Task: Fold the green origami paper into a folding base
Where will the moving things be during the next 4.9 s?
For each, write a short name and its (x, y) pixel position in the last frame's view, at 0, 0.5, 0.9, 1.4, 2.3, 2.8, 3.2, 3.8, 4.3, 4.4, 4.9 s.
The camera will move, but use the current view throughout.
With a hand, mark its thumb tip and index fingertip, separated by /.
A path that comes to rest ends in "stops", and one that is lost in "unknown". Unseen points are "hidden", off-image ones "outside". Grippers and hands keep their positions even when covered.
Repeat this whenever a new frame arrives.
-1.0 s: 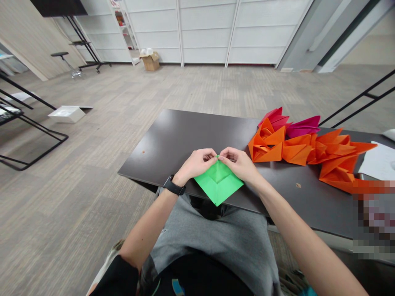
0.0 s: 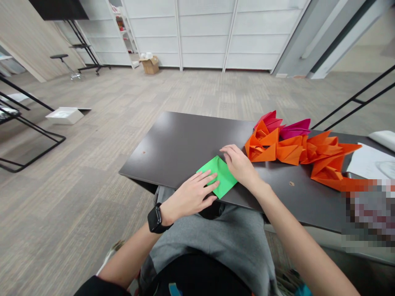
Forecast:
left hand: (216, 199)/(221, 185) (213, 206)/(220, 184) (206, 205)/(212, 184) (208, 210)/(219, 192) (210, 165)/(210, 169) (207, 180)/(207, 182) (210, 175)/(209, 176) (209, 167)/(211, 169) (213, 175)/(209, 171) (212, 170)/(207, 171) (211, 162)/(211, 159)
right hand: (225, 155)/(217, 153) (217, 178)/(209, 164) (216, 180)/(209, 162) (223, 199)/(214, 180) (226, 171)/(223, 167) (231, 182)/(220, 175) (226, 176)/(222, 175) (222, 162)/(221, 162) (220, 168)/(220, 170) (219, 165)/(219, 166) (220, 161)/(214, 160)

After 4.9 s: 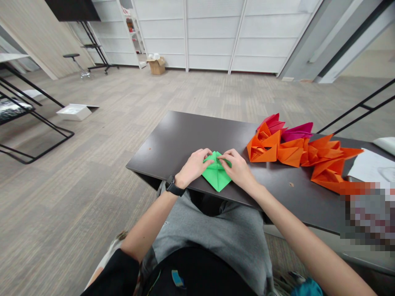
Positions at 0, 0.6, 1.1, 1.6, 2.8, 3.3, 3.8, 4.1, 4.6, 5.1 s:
green origami paper: (217, 172) (217, 172) (216, 172) (217, 171) (218, 171) (218, 171) (218, 172) (219, 172) (224, 188) (213, 176)
left hand: (213, 160)/(214, 157) (212, 164)/(215, 159) (211, 166)/(214, 160) (212, 170)/(213, 160) (213, 180)/(216, 169) (206, 180)/(210, 169) (198, 179)/(201, 169) (202, 181)/(205, 164) (206, 196)/(214, 192) (222, 189)/(226, 193)
right hand: (222, 160)/(216, 158) (222, 166)/(215, 159) (220, 169)/(213, 157) (218, 177)/(210, 165) (238, 178)/(231, 169) (220, 183)/(214, 168) (232, 185)/(226, 168) (230, 186)/(224, 170) (238, 199)/(230, 183) (221, 198)/(215, 182)

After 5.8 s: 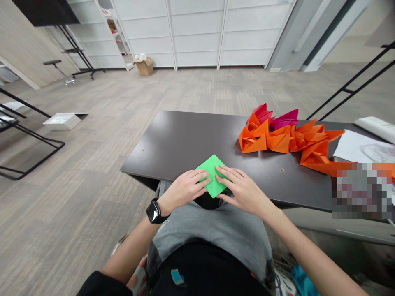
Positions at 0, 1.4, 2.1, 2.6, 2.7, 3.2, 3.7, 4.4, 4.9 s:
green origami paper: (214, 175) (214, 167) (214, 167) (214, 164) (214, 164) (215, 168) (215, 169) (211, 167) (211, 167)
left hand: (207, 190)/(210, 183) (210, 159)/(209, 162) (212, 184)/(218, 174) (210, 184)/(217, 175) (210, 184)/(217, 175) (202, 186)/(209, 173) (196, 183)/(200, 171) (198, 168)/(194, 164) (204, 173)/(205, 165)
right hand: (218, 195)/(215, 179) (221, 163)/(215, 161) (221, 165)/(212, 162) (215, 185)/(207, 168) (214, 191)/(208, 171) (229, 195)/(221, 175) (239, 195)/(231, 177) (216, 176)/(213, 169) (214, 177)/(212, 170)

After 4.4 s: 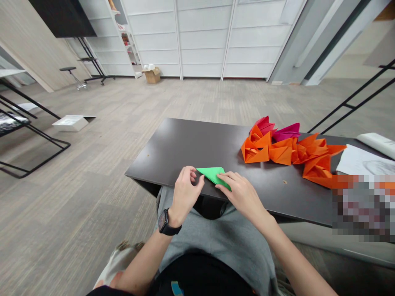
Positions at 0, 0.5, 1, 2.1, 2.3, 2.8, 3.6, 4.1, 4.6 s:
green origami paper: (214, 175) (213, 175) (213, 173) (218, 166) (217, 169) (218, 172) stops
left hand: (201, 176)/(197, 172) (207, 180)/(208, 173) (208, 185)/(211, 175) (211, 168)/(215, 172) (205, 166)/(210, 167) (206, 169)/(214, 166) (208, 172)/(218, 169) (209, 174)/(221, 167) (205, 171)/(213, 165)
right hand: (218, 185)/(216, 177) (216, 186)/(214, 179) (220, 182)/(215, 180) (222, 170)/(220, 166) (226, 169)/(224, 169) (231, 170)/(221, 164) (232, 173)/(228, 170) (232, 174)/(232, 169) (236, 173)/(229, 169)

